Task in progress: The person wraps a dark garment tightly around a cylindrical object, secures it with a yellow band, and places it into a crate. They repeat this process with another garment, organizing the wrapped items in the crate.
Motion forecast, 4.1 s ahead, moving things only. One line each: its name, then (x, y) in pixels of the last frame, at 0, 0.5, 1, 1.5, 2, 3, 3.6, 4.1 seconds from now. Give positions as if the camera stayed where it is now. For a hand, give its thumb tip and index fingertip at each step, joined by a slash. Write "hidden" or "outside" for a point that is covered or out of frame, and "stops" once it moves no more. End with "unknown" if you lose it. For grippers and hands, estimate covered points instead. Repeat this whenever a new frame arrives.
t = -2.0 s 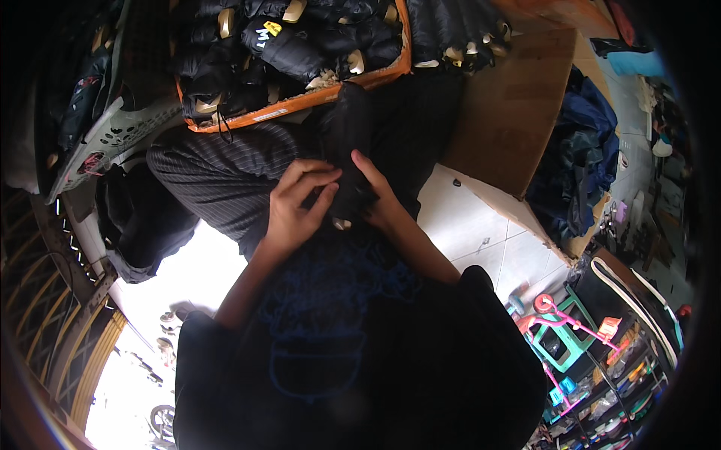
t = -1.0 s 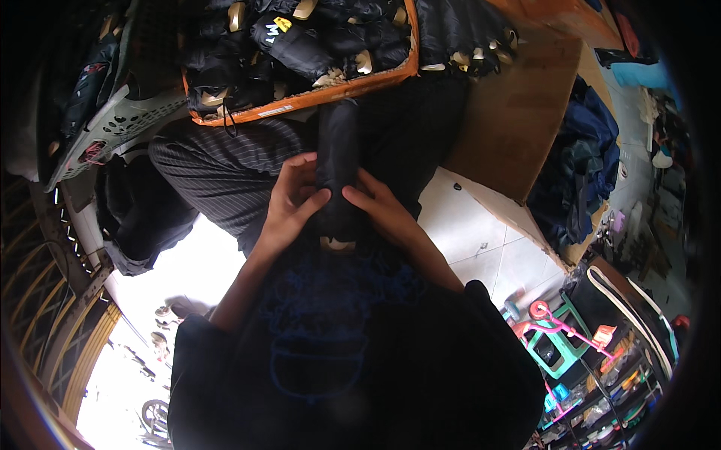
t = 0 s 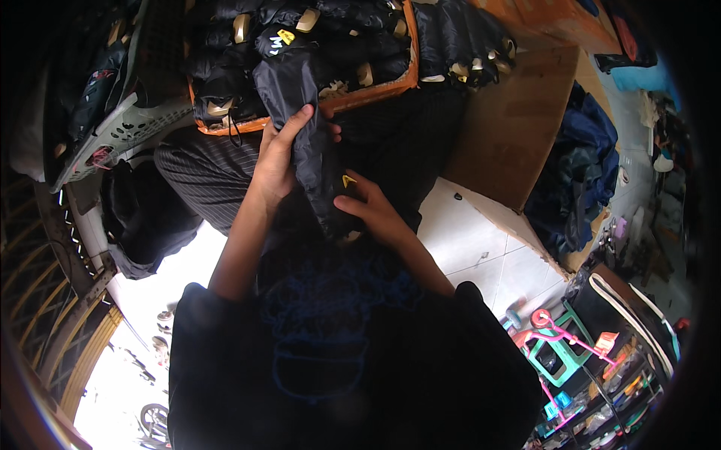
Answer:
black folded umbrella with gold handle and yellow tag: (341, 197) (356, 163) (331, 157) (290, 129) (295, 138) (337, 172) (335, 179) (330, 173)
black fabric umbrella sleeve: (302, 133) (269, 87) (263, 60) (263, 60) (263, 60) (263, 60) (264, 84) (267, 70)
left hand: (306, 103)/(323, 111) (285, 86)/(269, 76) (341, 151)/(326, 118) (311, 118)/(248, 78) (282, 107)/(248, 88) (309, 122)/(313, 119) (275, 145)/(269, 115) (277, 114)/(274, 109)
right hand: (332, 200)/(327, 177) (371, 167)/(337, 163) (338, 179)/(342, 135) (333, 181)/(321, 181) (336, 176)/(330, 181) (325, 175)/(334, 136) (327, 174)/(318, 147) (324, 184)/(291, 128)

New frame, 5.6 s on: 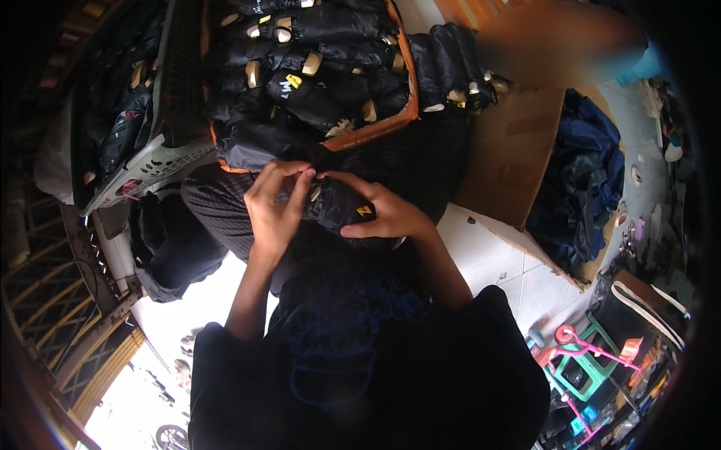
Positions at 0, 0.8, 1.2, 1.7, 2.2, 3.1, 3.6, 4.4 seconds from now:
black folded umbrella with gold handle and yellow tag: (351, 213) (357, 212) (355, 219) (349, 218) (356, 215) (381, 203) (368, 204) (361, 203)
black fabric umbrella sleeve: (270, 147) (279, 149) (286, 164) (290, 172) (283, 157) (226, 179) (230, 180) (243, 180)
left hand: (309, 173)/(303, 167) (315, 200)/(314, 193) (312, 200)/(310, 198) (324, 206)/(321, 201) (302, 191)/(298, 188) (310, 170)/(314, 157) (316, 179)/(314, 168) (326, 198)/(327, 188)
right hand: (343, 236)/(324, 176) (337, 219)/(338, 165) (343, 212)/(330, 165) (332, 208)/(336, 157) (352, 207)/(329, 164) (393, 212)/(345, 156) (354, 222)/(345, 151) (353, 222)/(353, 149)

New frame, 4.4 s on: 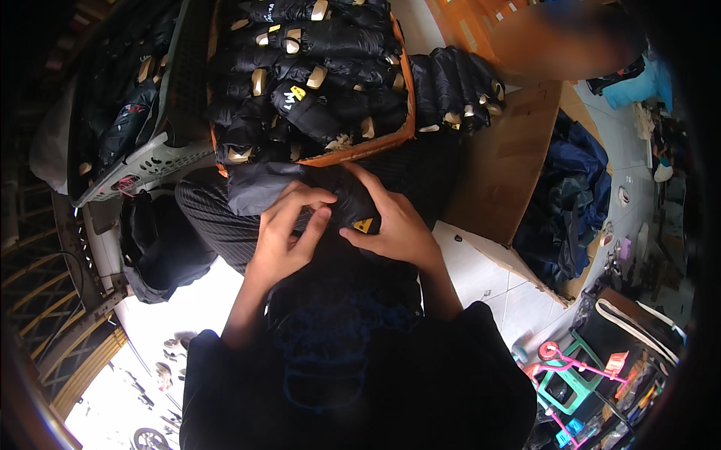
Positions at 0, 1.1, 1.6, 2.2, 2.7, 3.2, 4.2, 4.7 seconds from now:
black folded umbrella with gold handle and yellow tag: (356, 217) (317, 248) (319, 250) (320, 251) (322, 255) (321, 266) (323, 262) (325, 259)
black fabric umbrella sleeve: (268, 184) (276, 191) (280, 196) (285, 190) (301, 189) (285, 196) (289, 187) (286, 189)
left hand: (323, 210)/(325, 200) (294, 220)/(311, 208) (293, 221)/(325, 215) (292, 221)/(328, 219) (301, 223)/(317, 214) (298, 239)/(317, 224) (298, 231)/(328, 226) (297, 229)/(317, 227)
right hand: (347, 234)/(351, 164) (303, 253)/(339, 195) (329, 201)/(309, 185) (330, 207)/(323, 197) (338, 225)/(335, 216) (339, 227)/(336, 211) (335, 219)/(332, 211) (332, 210)/(327, 203)

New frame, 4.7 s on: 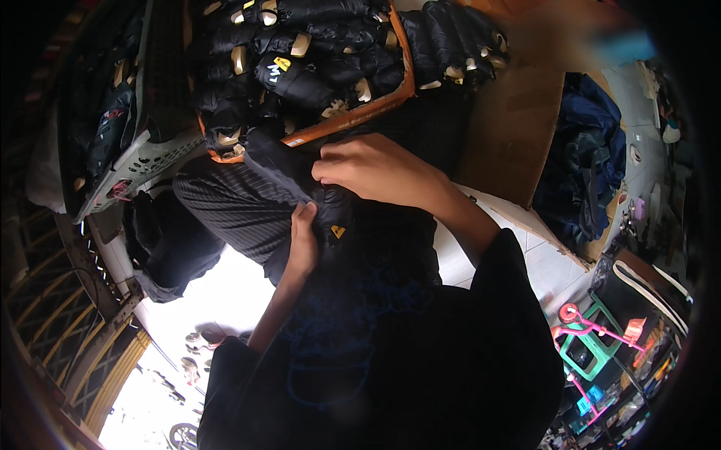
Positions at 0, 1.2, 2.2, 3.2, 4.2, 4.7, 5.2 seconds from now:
black fabric umbrella sleeve: (284, 164) (317, 158) (333, 151) (311, 145) (302, 148) (326, 149) (327, 151)
left hand: (301, 205)/(324, 200) (310, 212)/(331, 196) (315, 211)/(331, 190) (327, 212)/(322, 179) (319, 210)/(311, 183) (323, 210)/(309, 187) (327, 213)/(319, 194)
right hand: (334, 181)/(327, 174) (358, 205)/(356, 205) (352, 217)/(353, 213) (343, 210)/(339, 191) (347, 201)/(342, 192) (350, 210)/(347, 205) (349, 218)/(349, 211)

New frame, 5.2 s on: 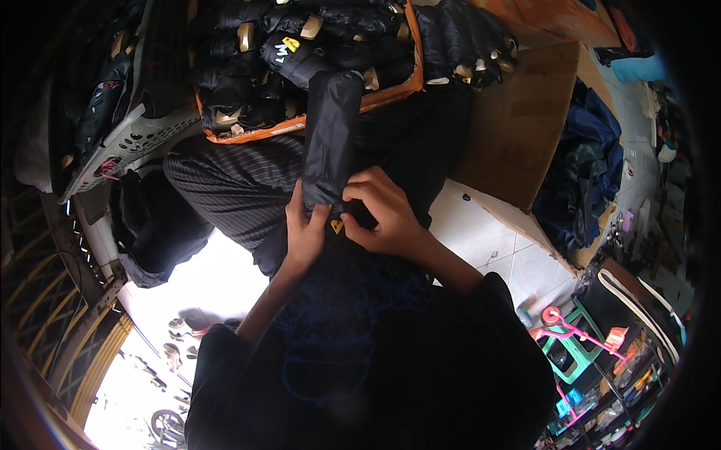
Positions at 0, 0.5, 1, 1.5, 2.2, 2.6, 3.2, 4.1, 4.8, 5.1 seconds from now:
black folded umbrella with gold handle and yellow tag: (337, 234) (327, 233) (330, 237) (337, 239) (350, 235) (352, 234) (350, 229) (339, 239) (342, 240) (344, 236)
black fabric umbrella sleeve: (331, 138) (328, 141) (323, 141) (340, 143) (351, 139) (362, 140) (361, 137) (328, 145) (335, 141) (341, 137)
left hand: (325, 201)/(318, 181) (298, 205)/(317, 173) (335, 214)/(321, 175) (332, 217)/(323, 177) (352, 217)/(334, 181) (324, 215)/(317, 178) (330, 202)/(327, 188) (316, 206)/(315, 203) (321, 219)/(319, 213) (325, 214)/(321, 205)
right hand: (349, 208)/(351, 201) (339, 211)/(343, 206) (341, 211)/(348, 206) (349, 217)/(352, 210) (338, 202)/(341, 164) (344, 203)/(349, 163) (344, 198)/(348, 165) (328, 214)/(343, 178) (330, 212)/(342, 180) (342, 198)/(349, 176)

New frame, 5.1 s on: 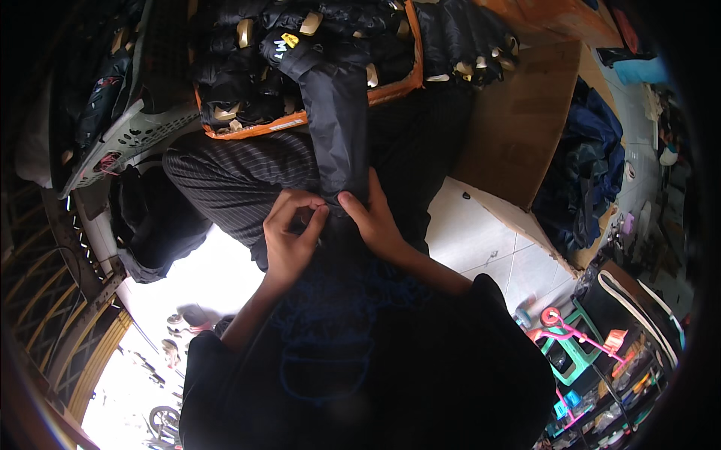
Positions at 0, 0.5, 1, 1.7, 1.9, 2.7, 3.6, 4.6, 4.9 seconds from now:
black folded umbrella with gold handle and yellow tag: (341, 233) (339, 233) (332, 236) (326, 233) (325, 234) (338, 213) (357, 197) (350, 208) (344, 208)
black fabric umbrella sleeve: (339, 133) (334, 134) (311, 143) (299, 150) (298, 153) (289, 117) (306, 100) (283, 121) (276, 114)
left hand: (322, 211)/(319, 201) (320, 210)/(320, 206) (308, 218)/(310, 222) (329, 204)/(329, 185) (327, 203)/(330, 186) (324, 155)/(331, 145) (325, 177)/(338, 164) (318, 190)/(321, 189) (301, 183)/(306, 183)
right hand: (340, 194)/(346, 172) (330, 206)/(344, 174) (335, 208)/(339, 180) (328, 214)/(325, 188) (329, 221)/(327, 191) (335, 200)/(316, 184) (338, 181)/(341, 158) (334, 189)/(343, 171) (325, 185)/(335, 157)

